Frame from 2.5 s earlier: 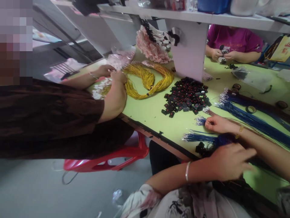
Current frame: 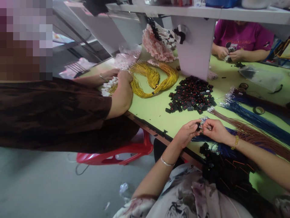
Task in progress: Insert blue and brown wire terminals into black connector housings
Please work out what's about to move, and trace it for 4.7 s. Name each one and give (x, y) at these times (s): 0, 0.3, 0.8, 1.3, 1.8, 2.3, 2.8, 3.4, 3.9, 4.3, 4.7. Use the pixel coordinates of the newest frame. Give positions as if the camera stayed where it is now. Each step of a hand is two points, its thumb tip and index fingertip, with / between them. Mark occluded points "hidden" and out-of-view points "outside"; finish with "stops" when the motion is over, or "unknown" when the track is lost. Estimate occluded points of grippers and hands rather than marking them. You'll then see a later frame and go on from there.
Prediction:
black connector housing: (198, 127) (200, 127) (199, 131) (198, 132) (201, 142) (202, 143) (206, 131) (204, 128) stops
blue wire with terminal: (203, 127) (203, 128) (208, 131) (208, 132) hidden hidden hidden hidden hidden hidden hidden
left hand: (199, 126)/(201, 121) (202, 126)/(200, 125) (202, 129)/(201, 128) (201, 133)/(201, 131) (202, 145)/(205, 142) (202, 146)/(205, 142) (207, 135)/(208, 131) (207, 130)/(206, 127) (207, 128)/(206, 126) stops
right hand: (204, 130)/(207, 132) (204, 129)/(206, 132) (213, 122)/(213, 122) (215, 124)/(215, 124) (221, 131)/(221, 133) (223, 128)/(225, 127) (219, 136)/(219, 140) (221, 123)/(221, 125) (208, 120)/(209, 122) (211, 130)/(213, 131) (211, 130)/(213, 131)

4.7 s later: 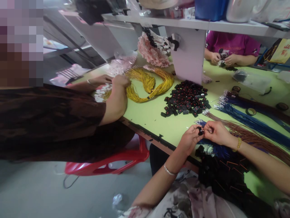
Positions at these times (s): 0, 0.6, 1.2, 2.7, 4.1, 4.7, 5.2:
black connector housing: hidden hidden hidden hidden hidden (174, 123) (193, 128)
left hand: (201, 130)/(201, 128) (205, 130)/(202, 129) (203, 128)/(201, 127) (204, 129)/(203, 127) (180, 123)/(185, 118) (173, 121)/(175, 118) (193, 128)/(194, 123)
right hand: (206, 133)/(208, 134) (208, 131)/(208, 133) (216, 114)/(217, 116) (207, 130)/(207, 133) (205, 133)/(205, 133) (196, 129)/(198, 131) (200, 131)/(202, 134)

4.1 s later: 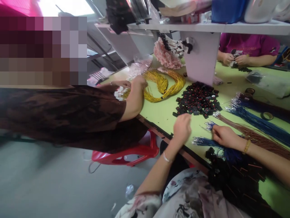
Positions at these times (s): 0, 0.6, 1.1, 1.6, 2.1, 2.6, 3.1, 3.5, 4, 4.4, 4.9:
black connector housing: hidden (185, 123) (204, 129) (204, 130) (207, 133) (207, 133) (209, 131) (209, 131) (209, 131) (211, 131) (212, 132)
blue wire with terminal: (208, 130) (206, 126) (209, 130) (210, 131) (210, 133) (216, 136) hidden hidden hidden hidden hidden
left hand: (191, 124)/(195, 119) (184, 121)/(186, 118) (203, 129)/(205, 124) (205, 130)/(206, 126) (208, 132)/(207, 129) (210, 133)/(209, 129) (210, 132)/(210, 128) (210, 130)/(211, 127) (209, 130)/(211, 127) (211, 130)/(211, 127) (213, 131)/(212, 128)
right hand: (215, 135)/(215, 135) (207, 130)/(208, 132) (211, 133)/(212, 136) (210, 133)/(213, 136) (210, 136)/(212, 139) (221, 126)/(221, 128) (216, 125)/(217, 127) (216, 131)/(217, 133) (216, 134)/(217, 136) stops

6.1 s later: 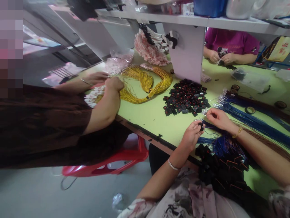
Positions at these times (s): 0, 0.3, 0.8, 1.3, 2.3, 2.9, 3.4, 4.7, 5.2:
brown wire with terminal: (207, 116) (207, 123) (207, 125) (207, 125) (207, 127) (208, 126) hidden hidden hidden
bundle of blue wires: (205, 141) (205, 141) (205, 141) (205, 141) (205, 141) (205, 141) (205, 141) (197, 128) (198, 128)
left hand: (203, 126)/(202, 123) (202, 126)/(201, 121) (203, 126)/(203, 122) (202, 125)/(203, 121) (205, 127)/(205, 124) (206, 127)/(205, 124) (232, 161)/(234, 152) (218, 144)/(221, 136) (184, 116)/(187, 114)
right hand: (208, 117)/(209, 119) (208, 125)/(209, 128) (208, 126)/(210, 129) (208, 128)/(211, 130) (208, 128)/(210, 130) (209, 128)/(210, 131) (205, 142)/(205, 134) (207, 129)/(206, 129) (205, 129)/(206, 131)

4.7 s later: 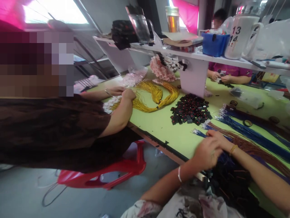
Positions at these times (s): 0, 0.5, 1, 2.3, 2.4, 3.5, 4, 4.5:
black connector housing: hidden hidden (198, 131) (200, 138) (196, 137) (202, 136) stops
bundle of blue wires: (202, 134) (211, 142) stops
left hand: (219, 151)/(221, 143) (188, 126)/(190, 124) (197, 131)/(197, 128) (200, 138)/(199, 136) (198, 136)/(197, 134) (203, 134)/(202, 132) stops
right hand: (208, 139)/(208, 138) (207, 138)/(208, 139) (202, 133)/(202, 137) (204, 139)/(205, 143) (209, 135)/(209, 138) (210, 127)/(210, 129) (212, 127)/(212, 128) (209, 122)/(208, 124)

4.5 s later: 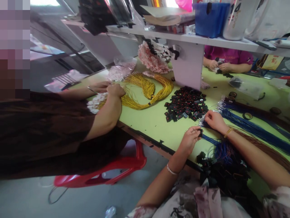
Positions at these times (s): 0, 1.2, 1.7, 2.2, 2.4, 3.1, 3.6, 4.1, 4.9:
left hand: (201, 132)/(200, 129) (202, 131)/(200, 128) (203, 131)/(200, 128) (203, 130)/(201, 128) (202, 129)/(201, 127) (202, 129)/(202, 125) (204, 130)/(203, 127) (206, 130)/(205, 128) (210, 137)/(215, 134)
right hand: (207, 117)/(207, 119) (205, 132)/(206, 135) (205, 134)/(206, 137) (215, 121)/(215, 122) (215, 120)/(216, 122) (210, 131)/(210, 132) (208, 131)/(209, 133) (209, 133)/(210, 135) (205, 135)/(204, 137)

